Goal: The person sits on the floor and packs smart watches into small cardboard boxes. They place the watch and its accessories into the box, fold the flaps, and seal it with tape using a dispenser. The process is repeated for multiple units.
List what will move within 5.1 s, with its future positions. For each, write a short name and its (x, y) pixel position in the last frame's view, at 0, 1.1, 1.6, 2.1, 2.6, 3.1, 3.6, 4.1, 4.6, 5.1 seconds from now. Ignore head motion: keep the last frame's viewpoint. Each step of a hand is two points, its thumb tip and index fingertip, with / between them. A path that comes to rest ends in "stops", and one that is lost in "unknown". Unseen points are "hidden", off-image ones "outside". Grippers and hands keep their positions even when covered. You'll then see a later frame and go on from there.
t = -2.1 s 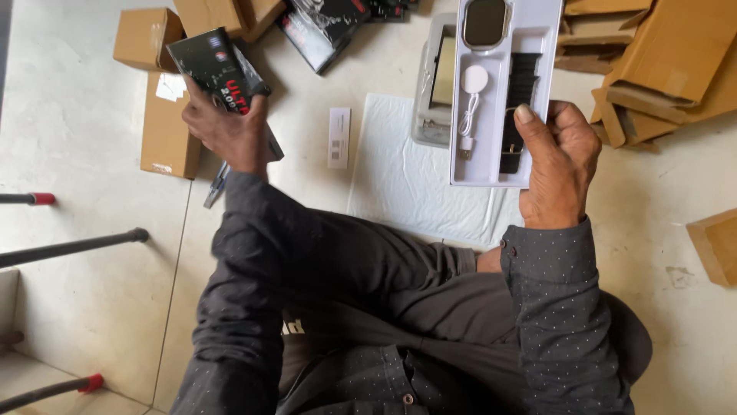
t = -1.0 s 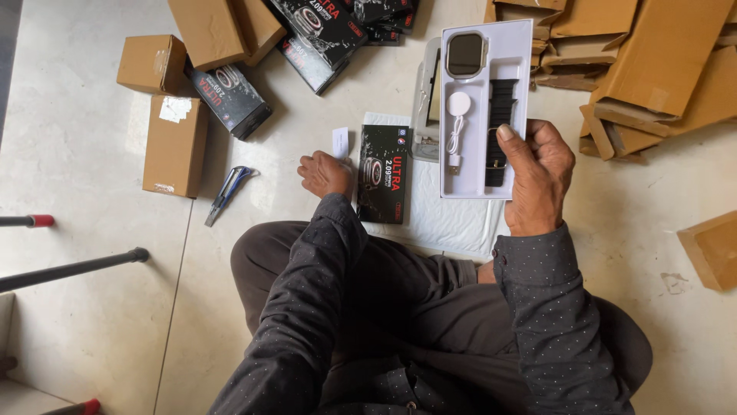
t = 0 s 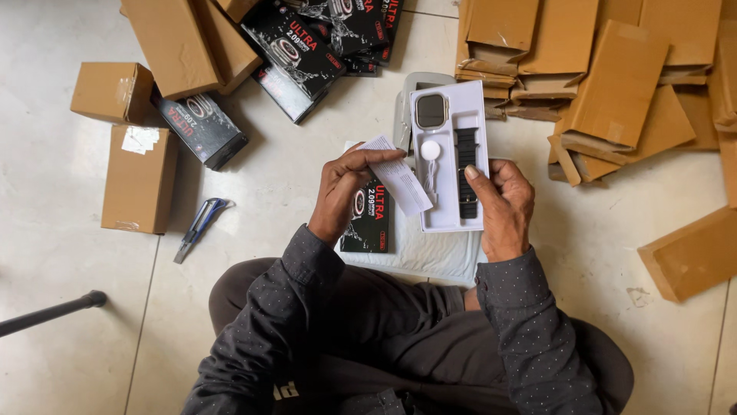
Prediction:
black smart watch box lid: (367, 207) (367, 207) (367, 207) (367, 207) (367, 207) (367, 207) (367, 207) (367, 185) (344, 120) (465, 146)
white tray with smart watch and accessories: (450, 157) (433, 159) (405, 181) (404, 185) (410, 176) (399, 190) (426, 161) (468, 137) (488, 143) (495, 201)
white paper leaflet: (397, 176) (411, 169) (403, 204) (407, 195) (408, 185) (395, 201) (417, 173) (455, 148) (475, 150) (479, 223)
left hand: (367, 178)/(398, 159) (386, 203)/(390, 181) (394, 185)/(393, 156) (391, 167)/(373, 129) (408, 178)/(388, 158) (401, 200)/(390, 164) (357, 144)/(355, 151) (391, 221)/(347, 162) (356, 156)/(317, 90) (443, 160)/(455, 105)
right hand: (470, 171)/(473, 166) (455, 171)/(456, 163) (431, 183)/(429, 179) (413, 196)/(419, 182) (419, 186)/(425, 180) (422, 197)/(421, 192) (446, 176)/(440, 174) (484, 154)/(477, 155) (497, 163)/(490, 160) (506, 225)/(495, 214)

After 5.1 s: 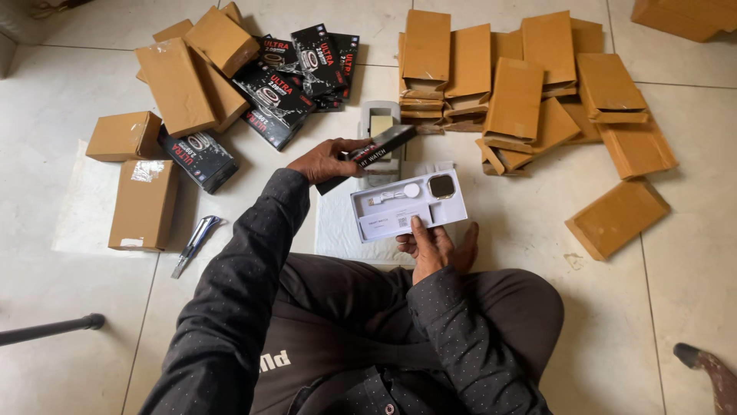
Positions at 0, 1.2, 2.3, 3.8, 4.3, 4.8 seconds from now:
black smart watch box lid: (368, 157) (444, 196) (366, 211) (355, 200) stops
white tray with smart watch and accessories: (409, 205) (439, 210) hidden hidden hidden hidden
left hand: (363, 176)/(371, 142) (417, 241)/(432, 175) (335, 207)/(318, 199) (342, 223)/(342, 189) (354, 232)/(339, 188) (372, 217)/(364, 181)
right hand: (418, 220)/(412, 218) (438, 214)/(420, 210) (398, 228)/(398, 238) (355, 225)/(365, 184) (357, 231)/(367, 194) (403, 211)/(425, 194)

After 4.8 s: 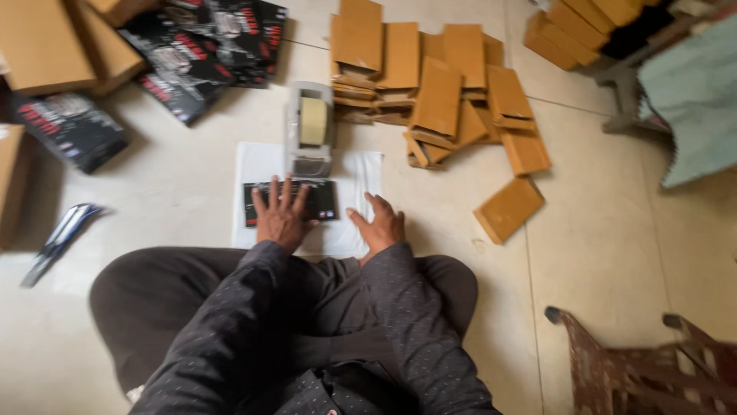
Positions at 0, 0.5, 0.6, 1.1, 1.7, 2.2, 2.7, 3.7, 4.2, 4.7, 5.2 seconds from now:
black smart watch box lid: (291, 202) (291, 202) (291, 202) (291, 202) (291, 202) (291, 202) (291, 202) (291, 202) (298, 198) (324, 203) (378, 210)
small brown cardboard box: (509, 209) (527, 204) (528, 211) (532, 202) (547, 209) (538, 202) (354, 196) (311, 221) (267, 226) (271, 228) (285, 225)
left hand: (317, 221)/(307, 183) (311, 230)/(310, 180) (311, 230)/(313, 179) (315, 226)/(319, 181) (320, 230)/(328, 182) (328, 223)/(321, 178) (292, 172)/(304, 154) (274, 212)/(278, 204) (222, 208)/(229, 203) (228, 205)/(237, 199) (251, 199)/(254, 190)
right hand: (352, 213)/(371, 196) (482, 205)/(528, 215) (483, 210)/(530, 220) (490, 226)/(525, 225) (504, 193)/(527, 201) (537, 237)/(531, 218) (428, 217)/(412, 220) (359, 190)/(345, 189) (300, 204)/(350, 179) (332, 194)/(357, 178) (449, 210)/(444, 201)

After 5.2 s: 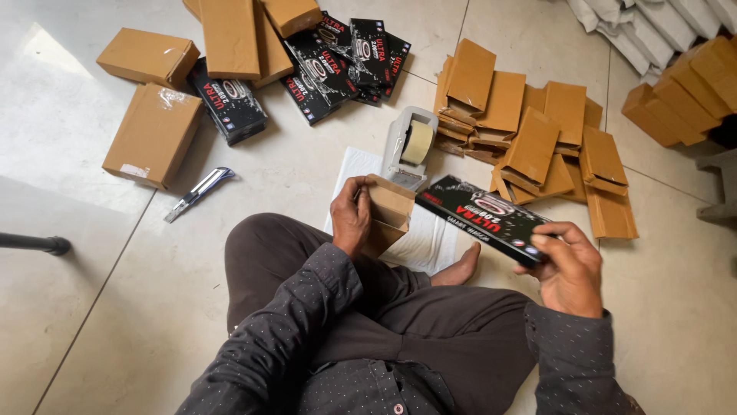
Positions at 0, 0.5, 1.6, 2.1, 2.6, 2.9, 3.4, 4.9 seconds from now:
black smart watch box lid: (484, 219) (446, 216) (440, 200) (416, 202) (387, 210) (399, 207) (412, 194) hidden
small brown cardboard box: (386, 217) (390, 225) (392, 237) (382, 234) (383, 227) (388, 224) (399, 226) (426, 304)
left hand: (365, 188)/(369, 181) (368, 197)/(378, 182) (380, 194)/(393, 192) (374, 182)/(393, 193) (374, 183)/(389, 197) (384, 193)/(388, 188) (397, 188)/(391, 176) (435, 245)/(435, 244)
right hand: (545, 239)/(541, 230) (505, 231)/(484, 234) (485, 207)/(493, 195) (440, 197)/(451, 171) (391, 222)/(398, 203) (408, 210)/(442, 196) (418, 213)/(444, 198) (465, 255)/(453, 249)

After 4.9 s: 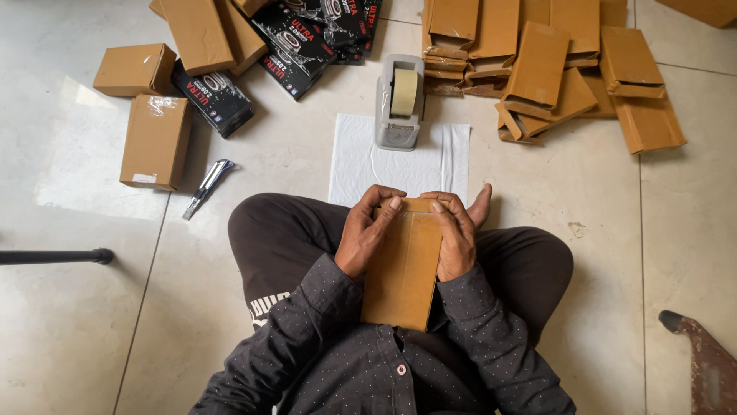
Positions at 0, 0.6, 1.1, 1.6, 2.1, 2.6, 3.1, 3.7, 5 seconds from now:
left hand: (397, 202)/(403, 200) (384, 193)/(391, 215) (396, 205)/(397, 209) (391, 211)/(395, 210) (397, 229)/(396, 207) (395, 224)/(394, 210) (403, 219)/(402, 208) (406, 218)/(406, 210) (399, 216)/(391, 203)
right hand: (438, 205)/(425, 201) (447, 212)/(419, 206) (435, 209)/(421, 209) (417, 217)/(413, 211) (435, 205)/(426, 206) (436, 204)/(410, 206) (429, 199)/(419, 214) (424, 205)/(405, 205) (415, 212)/(414, 199)

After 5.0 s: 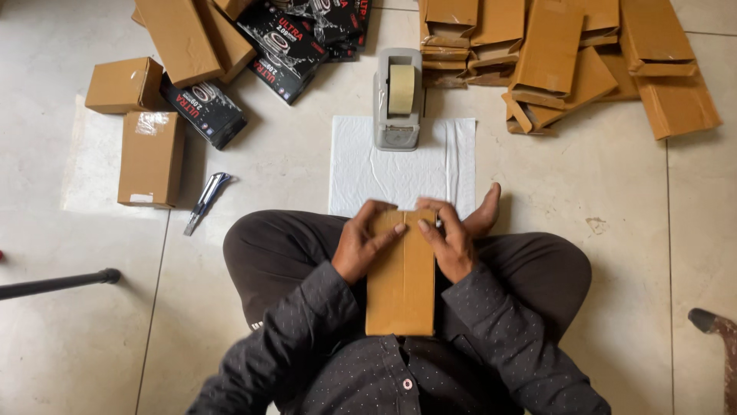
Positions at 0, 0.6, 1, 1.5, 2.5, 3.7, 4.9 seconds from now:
small brown cardboard box: (401, 272) (385, 211) (390, 209) (380, 229) (370, 195) (390, 195) (415, 199)
strip of clear tape: hidden hidden (392, 146) (397, 162) (387, 194) (387, 205) (366, 186)
left hand: (404, 228)/(395, 211) (391, 171)/(382, 163) (390, 170)/(382, 160) (383, 185)/(373, 176) (379, 203)/(371, 192) (377, 214)/(384, 178) (383, 213)/(345, 161)
right hand: (421, 221)/(420, 207) (391, 123)/(399, 136) (397, 141)/(403, 151) (398, 157)/(402, 169) (401, 186)/(405, 196) (386, 202)/(406, 216) (466, 191)/(470, 176)

